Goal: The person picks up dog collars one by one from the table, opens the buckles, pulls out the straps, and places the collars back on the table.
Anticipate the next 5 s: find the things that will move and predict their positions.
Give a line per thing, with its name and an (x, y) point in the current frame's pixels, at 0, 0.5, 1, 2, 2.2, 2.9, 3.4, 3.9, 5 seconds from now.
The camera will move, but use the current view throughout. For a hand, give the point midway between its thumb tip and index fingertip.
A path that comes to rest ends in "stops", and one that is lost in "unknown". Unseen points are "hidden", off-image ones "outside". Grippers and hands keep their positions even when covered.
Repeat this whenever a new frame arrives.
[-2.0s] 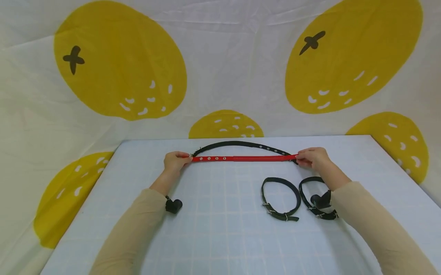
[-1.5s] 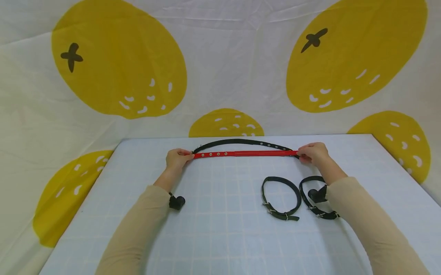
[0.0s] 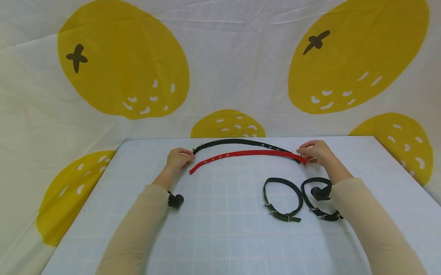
dark green dog collar: (283, 181) (283, 181) (283, 181) (283, 181) (283, 181) (272, 185) (263, 199) (263, 198) (263, 217)
left hand: (191, 155) (193, 153) (219, 171) (275, 213) (276, 215) (267, 205) (258, 194) (258, 190) (250, 189)
right hand: (300, 150) (304, 151) (299, 167) (281, 220) (282, 222) (278, 209) (271, 195) (266, 190) (261, 193)

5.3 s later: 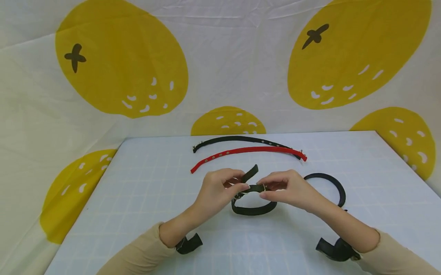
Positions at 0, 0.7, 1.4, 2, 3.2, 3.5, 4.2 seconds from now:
dark green dog collar: (254, 212) (255, 191) (246, 197) stops
left hand: (249, 184) (251, 191) (242, 183) (242, 184) (246, 187) (243, 184) (231, 183)
right hand: (260, 190) (258, 176) (270, 166) (274, 167) (255, 185) (258, 183) (266, 177)

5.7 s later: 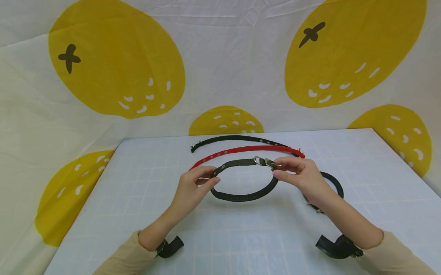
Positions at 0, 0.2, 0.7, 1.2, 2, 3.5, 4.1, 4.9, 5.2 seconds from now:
dark green dog collar: (245, 198) (245, 196) (244, 178) (244, 166) stops
left hand: (217, 177) (211, 168) (196, 160) (190, 160) (194, 169) (185, 165) (189, 160) (223, 162) (243, 171)
right hand: (274, 168) (277, 165) (288, 154) (301, 147) (300, 150) (304, 154) (312, 154) (335, 166) (337, 176)

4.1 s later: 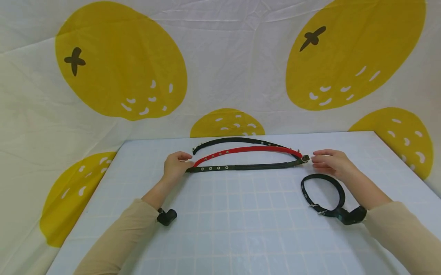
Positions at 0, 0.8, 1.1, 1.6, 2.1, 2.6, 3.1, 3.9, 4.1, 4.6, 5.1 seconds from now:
black dog collar: (323, 176) (323, 176) (323, 176) (324, 176) (316, 179) (298, 174) (278, 166) (254, 156) (252, 156) (252, 163) (254, 178)
left hand: (191, 161) (224, 164) (244, 173) (286, 188) (298, 195) (282, 191) (261, 182) (234, 172) (231, 171) (231, 173) (234, 170)
right hand: (314, 156) (336, 168) (339, 178) (337, 186) (332, 189) (314, 185) (292, 178) (273, 161) (268, 173) (263, 193) (264, 183)

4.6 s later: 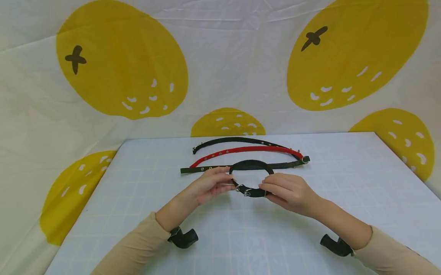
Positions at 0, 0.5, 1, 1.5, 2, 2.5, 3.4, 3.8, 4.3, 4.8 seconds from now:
black dog collar: (252, 163) (254, 178) (256, 183) (257, 193) (257, 201) (259, 209) (254, 204) (256, 199) (254, 196) (248, 197)
left hand: (231, 173) (234, 169) (254, 182) (254, 185) (253, 189) (249, 185) (246, 178) (237, 183) (235, 179) (233, 175)
right hand: (263, 193) (264, 183) (258, 182) (257, 185) (258, 188) (259, 185) (264, 184) (270, 176) (269, 175) (262, 181)

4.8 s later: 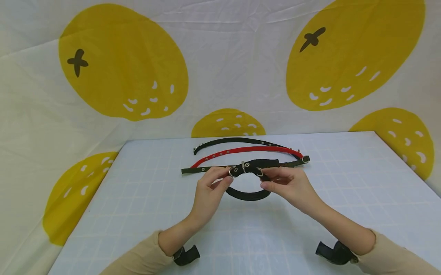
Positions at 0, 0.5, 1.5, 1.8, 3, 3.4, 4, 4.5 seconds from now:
black dog collar: (248, 196) (247, 198) (249, 198) (249, 198) (255, 213) (252, 208) (251, 213) (249, 212)
left hand: (233, 174) (233, 173) (230, 174) (228, 174) (245, 185) (239, 182) (245, 182) (240, 186)
right hand: (262, 180) (261, 179) (268, 175) (269, 174) (260, 179) (264, 179) (263, 180) (263, 183)

